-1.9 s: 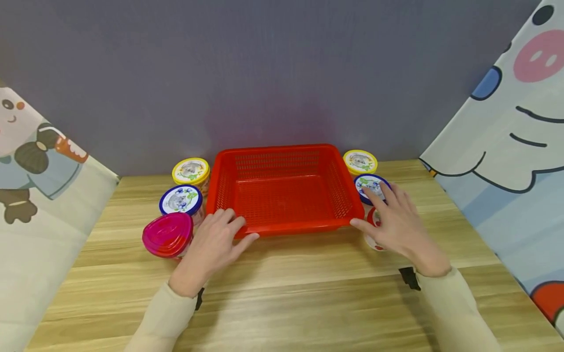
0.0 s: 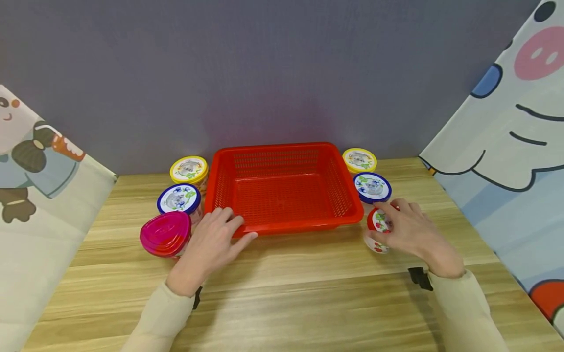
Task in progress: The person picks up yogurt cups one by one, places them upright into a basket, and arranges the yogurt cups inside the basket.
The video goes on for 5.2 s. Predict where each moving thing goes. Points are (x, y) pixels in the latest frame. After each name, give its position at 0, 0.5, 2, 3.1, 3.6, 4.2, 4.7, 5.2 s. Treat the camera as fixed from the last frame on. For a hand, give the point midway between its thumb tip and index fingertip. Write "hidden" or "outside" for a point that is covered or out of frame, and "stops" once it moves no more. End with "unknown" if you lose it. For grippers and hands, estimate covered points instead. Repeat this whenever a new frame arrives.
yogurt cup with red lid: (386, 228) (385, 227) (393, 207) (382, 185) (368, 175) (351, 169) (338, 161) (332, 153)
right hand: (373, 220) (372, 221) (384, 198) (371, 176) (355, 167) (338, 158) (328, 148) (323, 140)

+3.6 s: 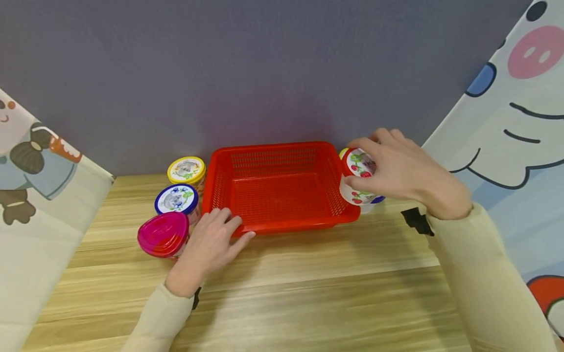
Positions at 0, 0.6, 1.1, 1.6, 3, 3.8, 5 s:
yogurt cup with red lid: (363, 174) (346, 167) (334, 159) (328, 152) (314, 155) (307, 164) (309, 171)
right hand: (351, 165) (334, 157) (325, 147) (319, 139) (305, 143) (299, 152) (298, 162)

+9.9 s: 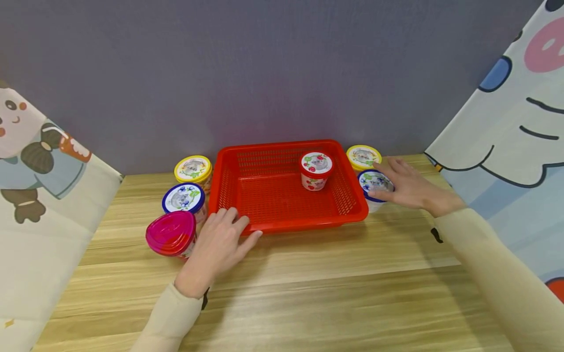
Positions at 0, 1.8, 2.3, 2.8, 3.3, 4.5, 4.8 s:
yogurt cup with blue lid: (375, 191) (376, 194) (376, 194) (379, 190) (381, 183) (382, 173) (380, 169)
right hand: (376, 179) (365, 187) (366, 188) (371, 183) (374, 177) (373, 164) (372, 160)

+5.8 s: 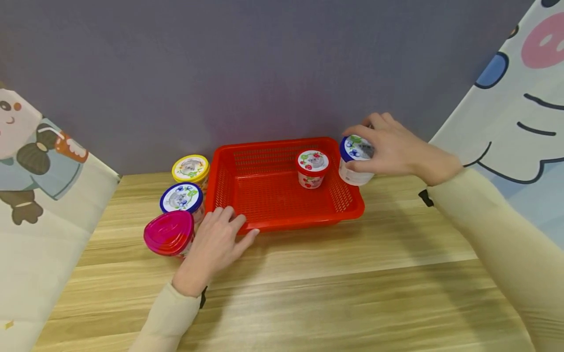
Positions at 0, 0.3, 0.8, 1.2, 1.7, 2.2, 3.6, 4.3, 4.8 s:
yogurt cup with blue lid: (358, 159) (350, 161) (341, 168) (334, 172) (326, 182) (323, 189) (319, 199) stops
right hand: (350, 150) (342, 152) (333, 159) (325, 165) (316, 176) (313, 183) (308, 197) (309, 195) (307, 180)

